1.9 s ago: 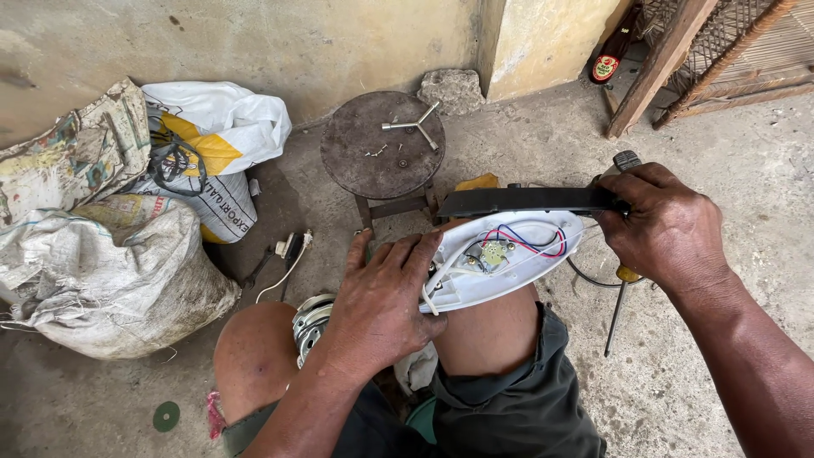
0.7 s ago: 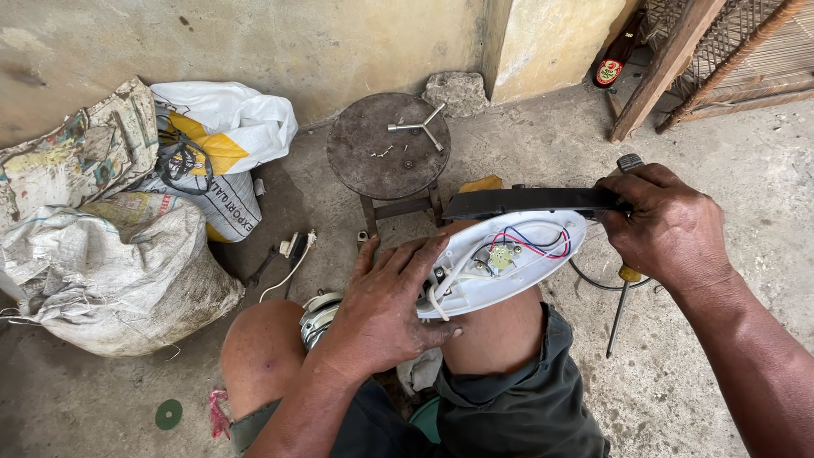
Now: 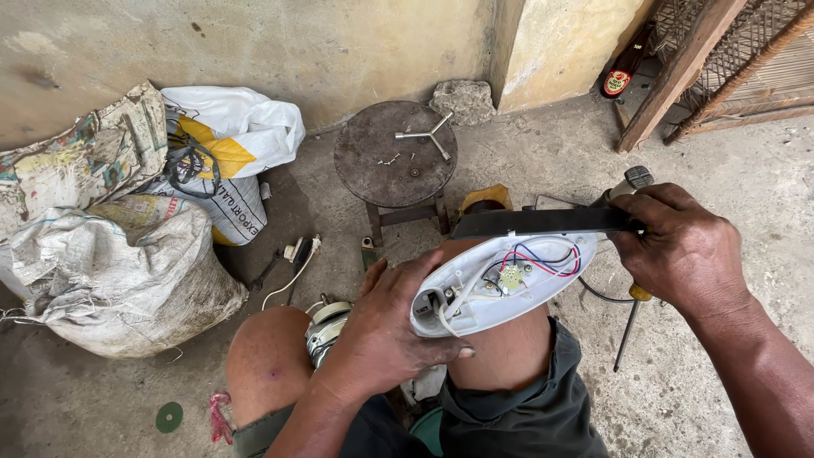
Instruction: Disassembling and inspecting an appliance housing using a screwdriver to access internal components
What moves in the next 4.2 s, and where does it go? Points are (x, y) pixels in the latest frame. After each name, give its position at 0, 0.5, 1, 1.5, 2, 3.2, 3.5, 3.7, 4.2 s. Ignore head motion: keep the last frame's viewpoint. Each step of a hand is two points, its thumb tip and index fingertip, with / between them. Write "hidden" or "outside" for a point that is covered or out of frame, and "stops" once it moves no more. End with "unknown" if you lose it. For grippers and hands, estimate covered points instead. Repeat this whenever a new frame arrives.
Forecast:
black oval base cover with label: (544, 221) (549, 217) (523, 257) (510, 271) stops
white oval fan housing with wiring: (505, 281) (498, 283) (500, 309) (494, 317) (463, 332) (530, 228) hidden hidden hidden
black and yellow screwdriver: (640, 293) (637, 285) (596, 309) (583, 319) (633, 300) (626, 322) stops
metal fan motor assembly: (327, 331) (360, 366) (323, 330) (322, 334) (324, 336) (327, 339) (326, 340) (326, 340) (326, 329)
left hand: (468, 358)/(441, 252) (434, 261)/(431, 213) (465, 317)/(452, 240) (459, 330)/(442, 254) (449, 339)/(434, 264) (450, 347)/(429, 288) (450, 343)/(426, 284) (448, 340)/(418, 278) (445, 339)/(419, 272)
right hand: (616, 226)/(613, 199) (628, 217)/(621, 188) (616, 247)/(606, 214) (602, 264)/(588, 229) (578, 305)/(589, 246) (591, 287)/(604, 233) (587, 281)/(597, 223) (585, 283)/(595, 225) (589, 283)/(597, 232)

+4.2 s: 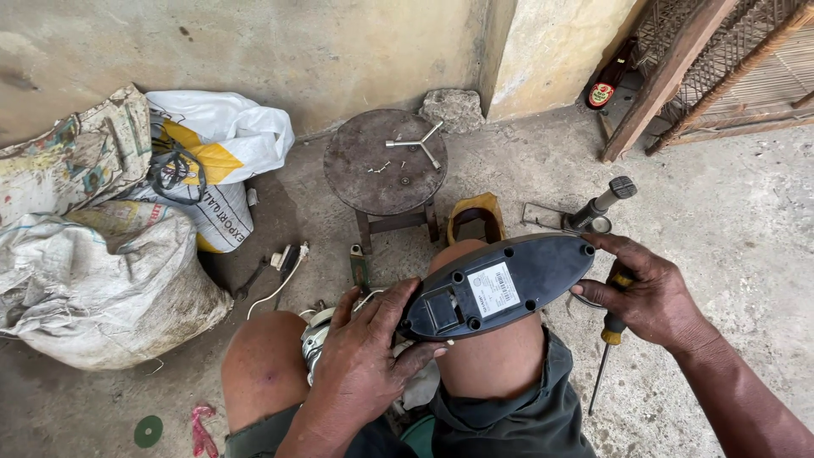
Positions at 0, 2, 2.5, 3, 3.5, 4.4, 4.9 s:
black oval base cover with label: (500, 285) (526, 284) (524, 286) (514, 277) stops
black and yellow screwdriver: (613, 328) hidden hidden (736, 329) (647, 328) (597, 367) (601, 344)
metal fan motor assembly: (319, 338) (340, 332) (340, 341) stops
left hand: (440, 348)/(414, 281) (486, 365)/(480, 239) (486, 345)/(478, 250) (483, 337)/(475, 247) (479, 339)/(473, 253) stops

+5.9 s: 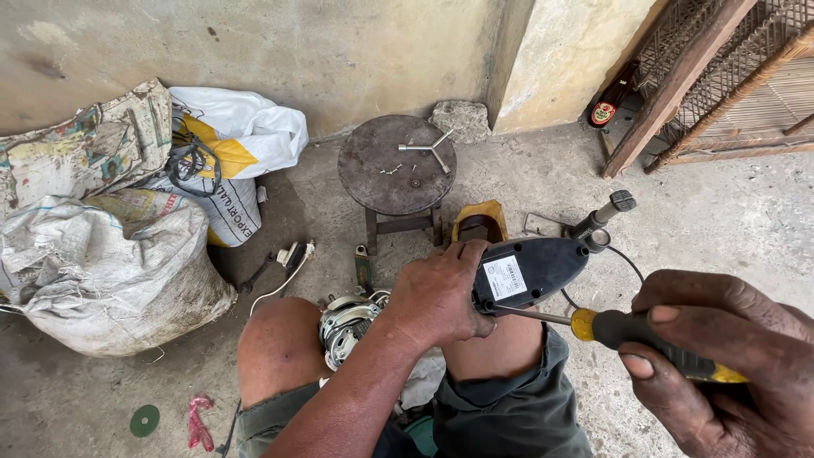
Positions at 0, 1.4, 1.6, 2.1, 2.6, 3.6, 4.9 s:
black and yellow screwdriver: (617, 329) (606, 327) (613, 323) (597, 329) (607, 326) (610, 332) (628, 331)
right hand: (628, 355)/(658, 313) (641, 373)/(628, 292) (621, 381)/(649, 285) (654, 381)/(620, 326) (661, 371)/(642, 293) (685, 385)/(638, 296) (666, 405)/(700, 283)

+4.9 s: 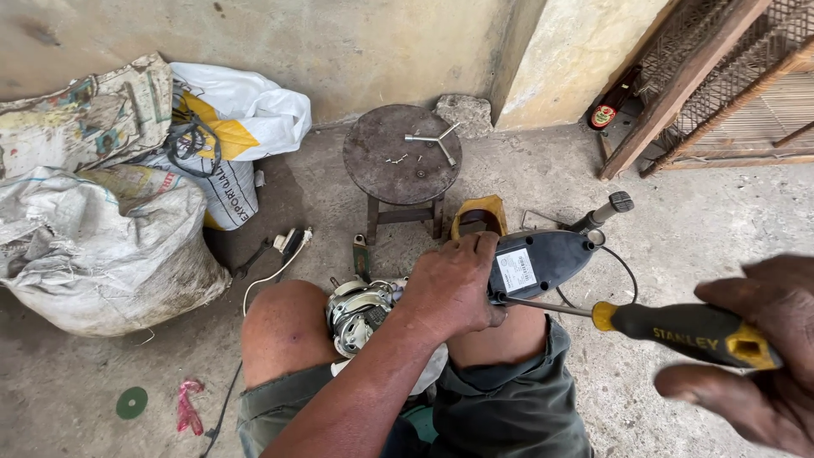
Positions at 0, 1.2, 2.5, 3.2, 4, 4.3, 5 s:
black and yellow screwdriver: (639, 322) (635, 324) (638, 319) (631, 325) (637, 329) (645, 335) (642, 340)
left hand: (500, 317)/(491, 245) (495, 313)/(489, 245) (497, 316)/(488, 247) (499, 318)/(489, 246) (490, 322)/(480, 246) (491, 323)/(480, 244) (488, 324)/(472, 246)
right hand: (674, 393)/(712, 278) (705, 378)/(669, 297) (669, 380)/(685, 282) (662, 371)/(683, 295) (659, 358)/(680, 310) (684, 388)/(693, 318) (660, 385)/(701, 315)

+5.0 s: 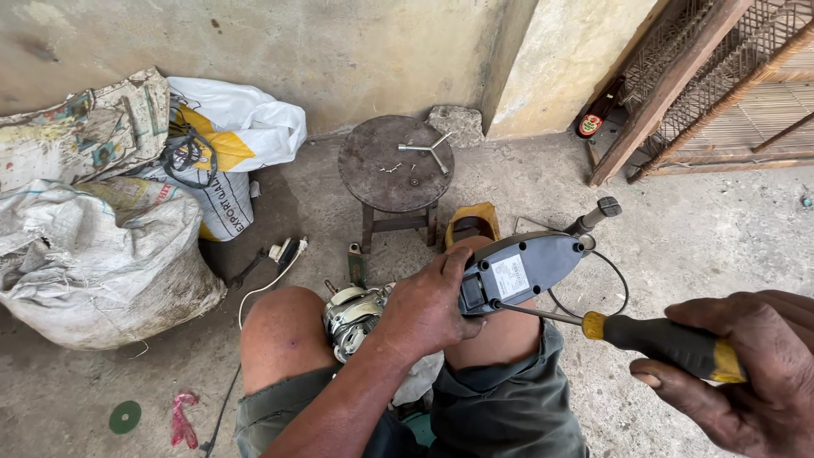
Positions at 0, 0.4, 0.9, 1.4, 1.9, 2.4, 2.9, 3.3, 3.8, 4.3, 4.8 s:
black oval base cover with label: (519, 271) (519, 271) (520, 271) (521, 270) (520, 271) (522, 271) (521, 271) (520, 272) (524, 271) (519, 275) (530, 292)
black and yellow screwdriver: (626, 332) (624, 330) (625, 332) (624, 337) (620, 336) (623, 333) (622, 335) (620, 328) (705, 330) (764, 331) (629, 312)
metal fan motor assembly: (355, 321) (354, 322) (354, 322) (354, 322) (354, 324) (354, 323) (354, 323) (353, 322) (357, 322) (366, 321) (372, 330)
left hand: (482, 325)/(465, 250) (481, 326)/(466, 252) (480, 325)/(467, 253) (481, 324)/(470, 250) (480, 324)/(472, 248) (481, 323)/(467, 254) (480, 325)/(466, 253) (480, 324)/(477, 246) (486, 327)/(471, 252) (469, 363)/(457, 343) (416, 310)/(460, 327)
right hand: (644, 374)/(678, 307) (659, 369)/(674, 307) (680, 382)/(665, 323) (684, 393)/(659, 322) (675, 392)/(648, 339) (661, 377)/(665, 317) (678, 395)/(657, 304) (654, 371)/(660, 306) unknown

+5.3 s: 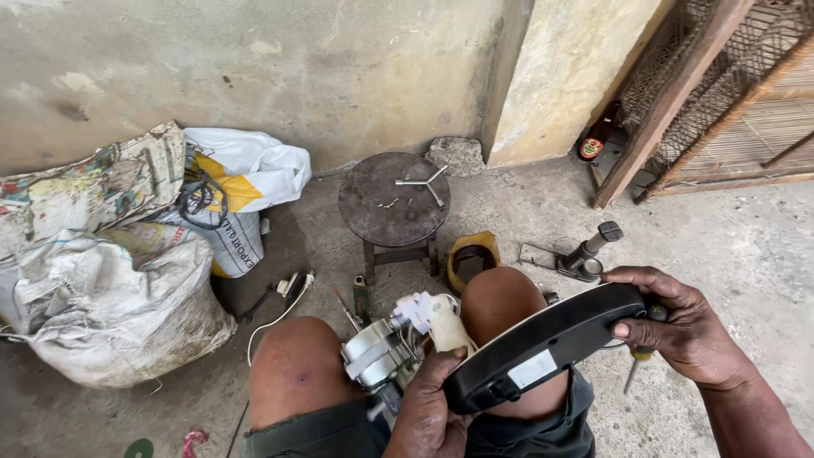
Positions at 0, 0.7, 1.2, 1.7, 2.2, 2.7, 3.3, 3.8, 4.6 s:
black oval base cover with label: (544, 350) (375, 263) (207, 184) (249, 183) (275, 184) (254, 179) (240, 175) (269, 173) (277, 174)
black and yellow screwdriver: (642, 349) (472, 169) (446, 198) (431, 205) (421, 200) (417, 193) (422, 200) (428, 209) (423, 217)
metal fan motor assembly: (378, 356) (319, 298) hidden hidden hidden hidden hidden hidden hidden
left hand: (461, 347)/(460, 333) (347, 309)/(386, 310) (218, 228)/(245, 212) (250, 225)/(271, 210) (271, 228)/(295, 213) (251, 224)/(278, 213) (244, 224)/(269, 207) (261, 217)/(286, 206) (273, 215)/(298, 205)
right hand: (616, 333)/(608, 282) (431, 190)/(410, 138) (427, 202)/(427, 200) (419, 207)/(424, 201) (412, 202)/(419, 199) (406, 197)/(411, 199) (405, 205)/(404, 202) (407, 215)/(402, 208) (403, 222)/(397, 214)

